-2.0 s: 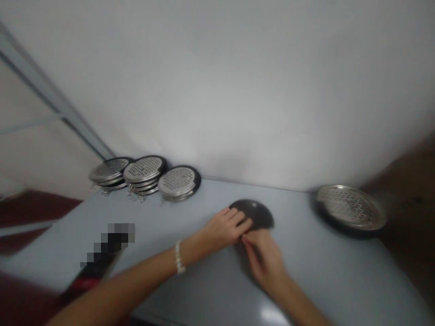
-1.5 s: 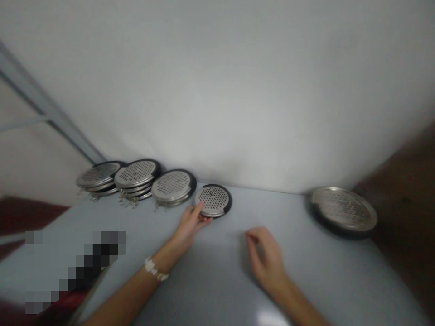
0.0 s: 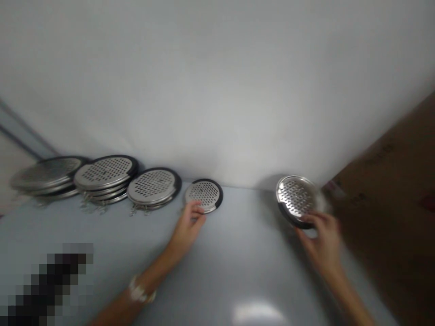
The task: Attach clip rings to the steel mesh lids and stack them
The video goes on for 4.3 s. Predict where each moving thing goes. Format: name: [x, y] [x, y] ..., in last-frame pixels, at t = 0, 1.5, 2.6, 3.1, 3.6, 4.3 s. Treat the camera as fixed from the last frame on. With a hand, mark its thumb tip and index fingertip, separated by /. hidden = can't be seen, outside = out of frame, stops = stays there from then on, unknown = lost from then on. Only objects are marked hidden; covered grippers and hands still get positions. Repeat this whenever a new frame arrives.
perforated steel lid: [298, 198] [233, 238] [214, 239] [210, 249] [190, 250] [197, 252]
black plastic lid holder: [294, 217] [242, 279] [256, 247] [264, 226] [272, 239] [279, 238]
shiny solid steel plate: hidden hidden [243, 235] [243, 235] [243, 235] [237, 261]
left hand: [205, 215]/[201, 204] [211, 234]/[215, 230] [197, 221]/[199, 221] [200, 223]/[204, 225] [185, 221]/[192, 224] [191, 259]/[203, 233]
right hand: [297, 224]/[301, 220] [251, 216]/[244, 218] [259, 233]/[252, 222] [260, 220]/[268, 206] [273, 218]/[278, 204] [243, 237]/[242, 240]

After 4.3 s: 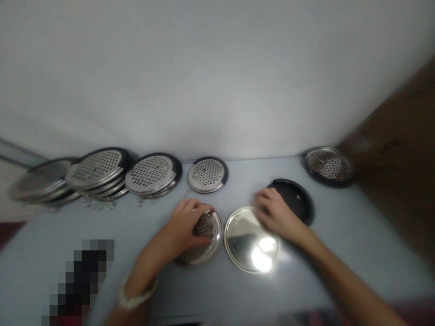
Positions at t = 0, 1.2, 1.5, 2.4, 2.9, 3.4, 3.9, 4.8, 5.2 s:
perforated steel lid: [200, 235] [200, 235] [200, 235] [200, 235] [200, 235] [200, 235] [194, 235] [176, 228] [172, 218]
thin metal mesh disc: [200, 233] [192, 226] [184, 214] [243, 230] [245, 238] [250, 241] stops
left hand: [206, 236]/[213, 211] [193, 210]/[192, 204] [186, 207]/[184, 202] [236, 211]/[238, 212] [245, 212]/[249, 213] [240, 232]/[251, 219] [177, 231]/[168, 231] [179, 227]/[182, 218] [155, 202]/[155, 198]
right hand: [254, 209]/[254, 211] [253, 207]/[255, 211] [253, 206]/[255, 211] [258, 197]/[256, 203] [268, 191]/[264, 197] [266, 192]/[263, 198] [266, 192]/[263, 199] [264, 195]/[260, 200] [252, 208]/[254, 213]

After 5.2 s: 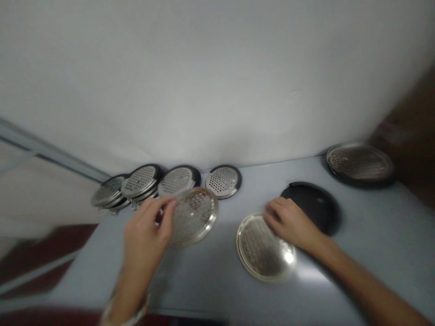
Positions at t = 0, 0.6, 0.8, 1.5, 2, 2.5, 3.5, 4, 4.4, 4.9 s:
perforated steel lid: [190, 217] [235, 211] [241, 227] [252, 244] [252, 233] [251, 232] [243, 239] [240, 241] [243, 243] [253, 242]
black plastic lid holder: [312, 207] [312, 207] [312, 207] [312, 207] [312, 207] [312, 207] [310, 207] [295, 217] [292, 228] [282, 221]
shiny solid steel plate: [266, 246] [249, 247] [256, 262] hidden hidden hidden hidden hidden hidden hidden
thin metal mesh disc: [266, 246] [248, 247] [254, 261] hidden hidden hidden hidden hidden hidden hidden
left hand: [177, 205]/[178, 201] [215, 228]/[220, 221] [230, 252]/[238, 242] [247, 289]/[241, 257] [244, 267]/[239, 239] [243, 266]/[246, 246] [245, 265]/[245, 247] [241, 266]/[236, 241] [244, 271]/[237, 234] [251, 266]/[249, 232]
right hand: [266, 211]/[268, 216] [263, 219]/[259, 222] [267, 213]/[258, 217] [257, 224]/[254, 223] [261, 216]/[258, 216] [266, 216]/[260, 214] [315, 195]/[317, 184] [313, 206]/[310, 194] [303, 223]/[306, 214] [278, 214]/[278, 213]

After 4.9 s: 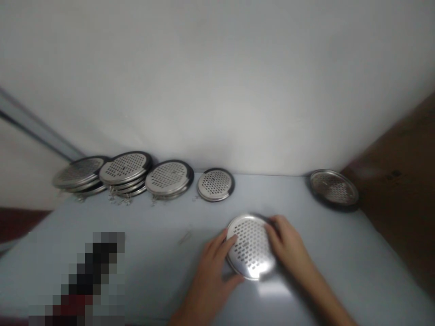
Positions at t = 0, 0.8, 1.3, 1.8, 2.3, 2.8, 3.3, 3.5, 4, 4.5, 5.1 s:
perforated steel lid: [251, 246] [236, 238] hidden hidden hidden hidden hidden hidden hidden hidden hidden
black plastic lid holder: [270, 231] [250, 221] [250, 223] [245, 223] stops
small metal clip ring: [184, 237] [184, 237] [185, 237] [186, 236] [238, 229] [244, 223] [251, 213] [249, 212] [242, 219] [244, 214] [239, 212]
left hand: [234, 274]/[238, 239] [232, 246]/[232, 234] [214, 237]/[218, 237] [182, 239]/[182, 240] [237, 233]/[237, 233] [188, 228]/[192, 223] [192, 230]/[190, 232] [196, 225]/[193, 230] [241, 215]/[241, 223] [244, 212]/[242, 217] [240, 213]/[239, 215]
right hand: [267, 224]/[266, 223] [264, 199]/[253, 200] [257, 203]/[257, 198] [257, 207]/[257, 198] [240, 233]/[238, 231] [241, 226]/[246, 230] [252, 212]/[254, 219] [249, 214]/[251, 221] [244, 223]/[243, 224] [248, 218]/[246, 217] [237, 214]/[241, 218]

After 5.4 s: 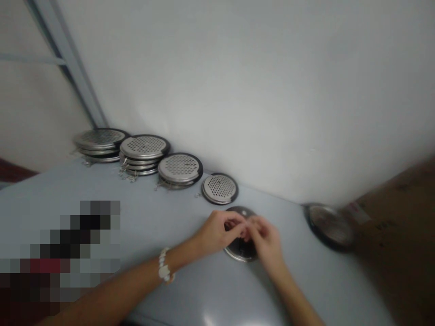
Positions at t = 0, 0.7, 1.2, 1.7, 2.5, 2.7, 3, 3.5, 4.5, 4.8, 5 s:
left hand: [247, 227]/[250, 232] [247, 228]/[245, 227] [248, 225]/[247, 223] [245, 221]/[246, 221] [242, 231]/[245, 231] [240, 229]/[243, 230] [238, 227]/[239, 230] stops
right hand: [246, 221]/[245, 229] [244, 226]/[236, 224] [247, 225]/[240, 218] [248, 220]/[242, 224] [247, 228]/[239, 227] [247, 227]/[239, 222] [248, 226]/[240, 212] [250, 224]/[247, 218] [248, 225]/[246, 220] [247, 227]/[249, 220] [246, 227]/[244, 230]

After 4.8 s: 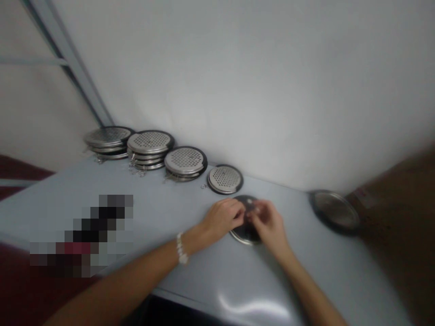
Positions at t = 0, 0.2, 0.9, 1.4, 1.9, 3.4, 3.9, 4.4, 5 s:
left hand: [241, 215]/[242, 216] [241, 216]/[242, 217] [242, 216]/[242, 217] [239, 213]/[240, 214] [241, 217]/[241, 217] [250, 210]/[244, 212] stops
right hand: [252, 213]/[253, 207] [250, 213]/[248, 216] [252, 212]/[246, 206] [252, 214]/[246, 215] [253, 214]/[246, 214] [248, 212]/[249, 225] [250, 208]/[250, 220] [253, 207]/[251, 218] [252, 207]/[249, 215]

